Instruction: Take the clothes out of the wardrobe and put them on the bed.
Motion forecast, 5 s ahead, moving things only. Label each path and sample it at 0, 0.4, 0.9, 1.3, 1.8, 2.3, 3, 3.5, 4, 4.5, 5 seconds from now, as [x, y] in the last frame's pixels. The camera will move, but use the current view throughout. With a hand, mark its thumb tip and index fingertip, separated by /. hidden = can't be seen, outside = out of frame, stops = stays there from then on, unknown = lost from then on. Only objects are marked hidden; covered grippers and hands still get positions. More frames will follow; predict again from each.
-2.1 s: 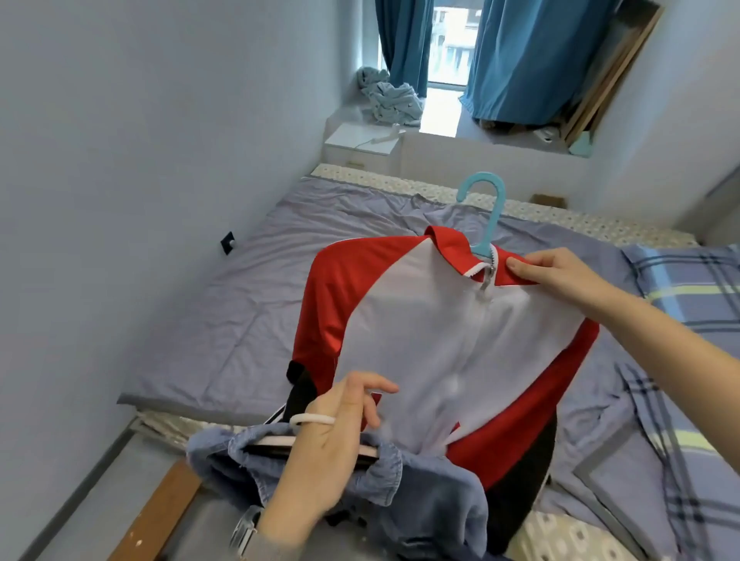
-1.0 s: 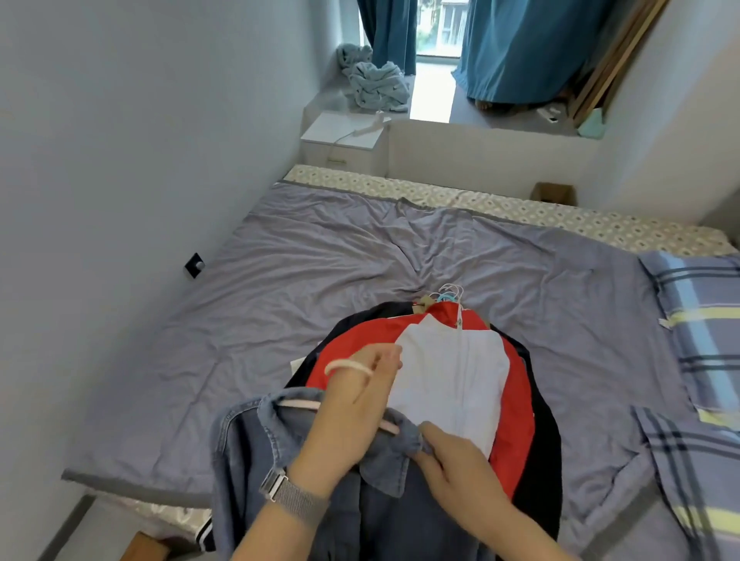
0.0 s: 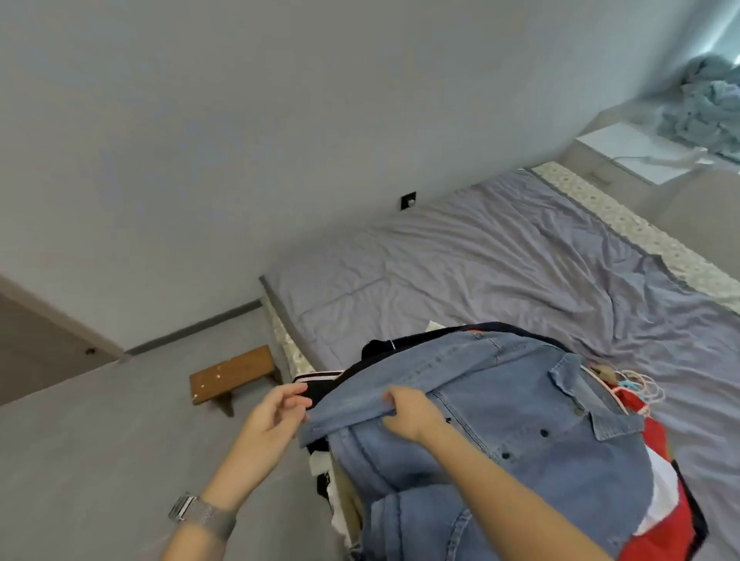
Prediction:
blue denim shirt on hanger: [509, 445] outside stops
left hand: [304, 402]/[312, 387] outside unknown
right hand: [387, 419]/[387, 402] outside unknown

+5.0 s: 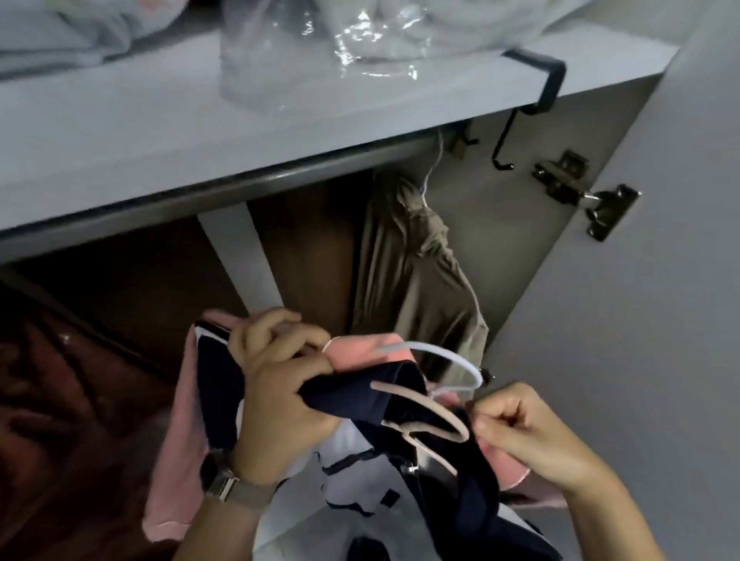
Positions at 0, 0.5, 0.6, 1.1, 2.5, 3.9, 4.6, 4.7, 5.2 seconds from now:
navy and white jacket on hanger: [358, 486] outside outside hidden hidden hidden hidden hidden hidden
pink pajama top on hanger: [353, 359] [430, 422] [511, 460] outside hidden hidden hidden hidden hidden
left hand: [343, 364]/[335, 375] outside outside unknown
right hand: [453, 424]/[494, 454] outside outside unknown

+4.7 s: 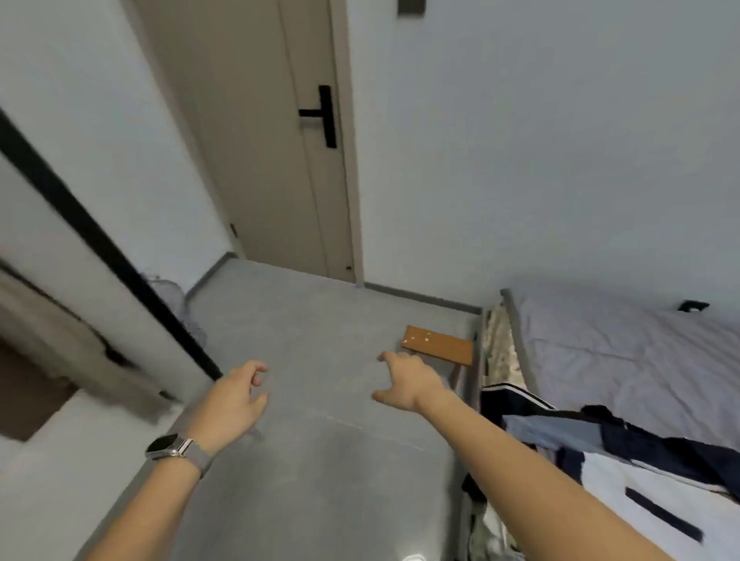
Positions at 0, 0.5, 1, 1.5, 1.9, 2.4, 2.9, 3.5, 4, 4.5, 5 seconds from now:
khaki hooded jacket on hanger: [75, 347] [75, 347] [75, 347] [75, 347] [47, 324] outside outside outside outside [72, 342] [195, 426]
rust fleece pants on blue hanger: hidden outside outside outside outside outside outside outside outside outside [125, 472]
left hand: [264, 394]/[266, 372] outside outside outside outside outside outside outside outside outside [75, 383]/[79, 381]
right hand: [370, 391]/[381, 354] outside outside outside outside outside outside outside outside outside [79, 456]/[98, 449]

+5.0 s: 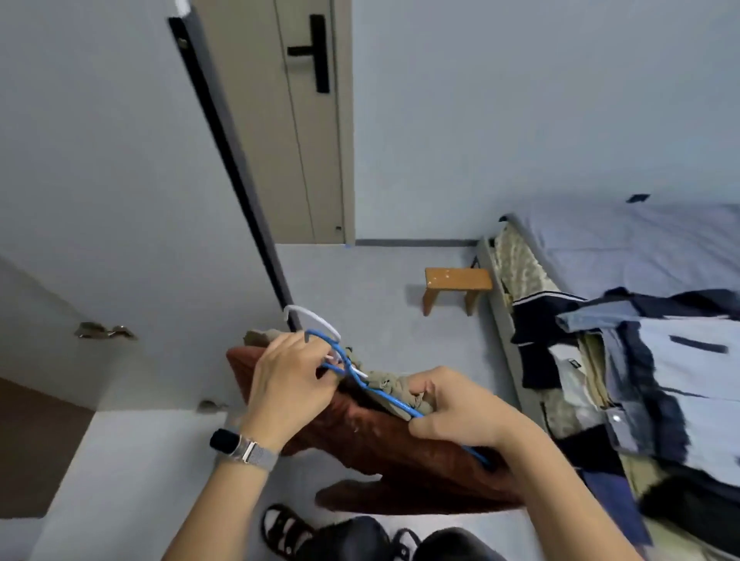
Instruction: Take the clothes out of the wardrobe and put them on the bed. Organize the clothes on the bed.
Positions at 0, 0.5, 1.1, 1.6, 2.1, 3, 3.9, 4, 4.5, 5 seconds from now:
khaki hooded jacket on hanger: [387, 391] [658, 387] outside outside outside stops
rust fleece pants on blue hanger: [382, 445] [564, 415] [680, 350] outside outside outside outside outside outside outside
left hand: [333, 370]/[327, 368] [643, 354]/[652, 352] outside outside outside outside outside outside outside outside
right hand: [415, 427]/[428, 415] [739, 413]/[739, 392] outside outside outside outside outside outside outside outside

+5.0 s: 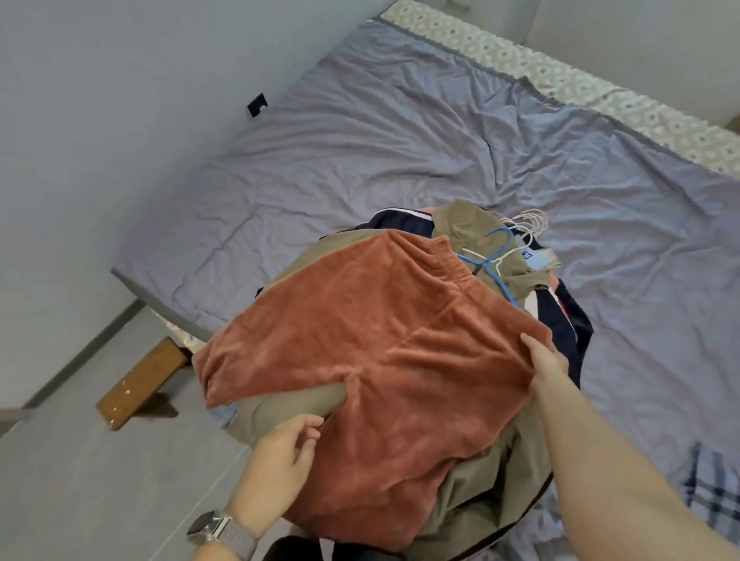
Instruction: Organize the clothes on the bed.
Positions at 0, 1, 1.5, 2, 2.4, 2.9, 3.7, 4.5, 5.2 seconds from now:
khaki hooded jacket on hanger: [491, 474] [491, 474] [491, 474] [491, 474] [491, 474] [491, 474] [491, 474] [491, 474] [394, 349]
rust fleece pants on blue hanger: [387, 359] [352, 506] outside outside outside outside outside outside outside
left hand: [310, 439]/[328, 425] [260, 414]/[247, 402] outside outside unknown
right hand: [516, 328]/[527, 330] [466, 504]/[524, 551] outside outside unknown

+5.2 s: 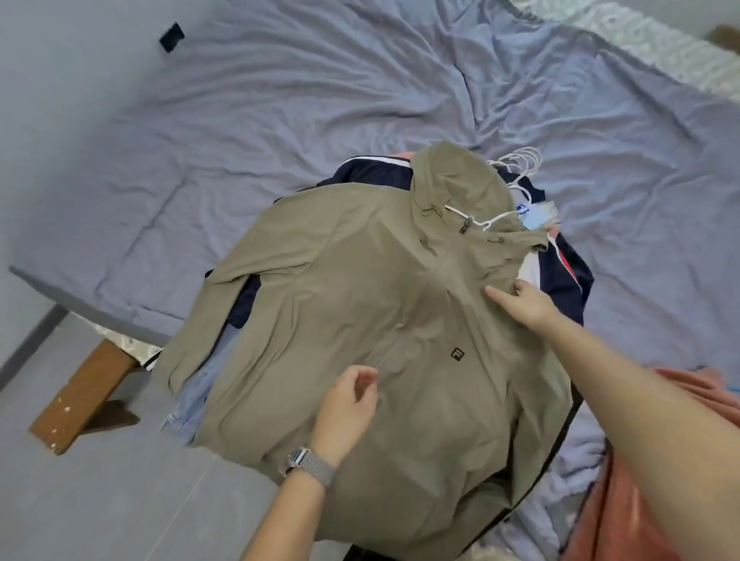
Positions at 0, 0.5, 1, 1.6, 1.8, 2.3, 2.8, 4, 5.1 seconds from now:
khaki hooded jacket on hanger: [387, 335] [393, 436] outside hidden hidden outside outside outside [179, 178]
left hand: [372, 387]/[379, 376] [360, 320]/[354, 269] outside unknown
right hand: [486, 286]/[503, 293] [496, 398]/[559, 436] outside unknown

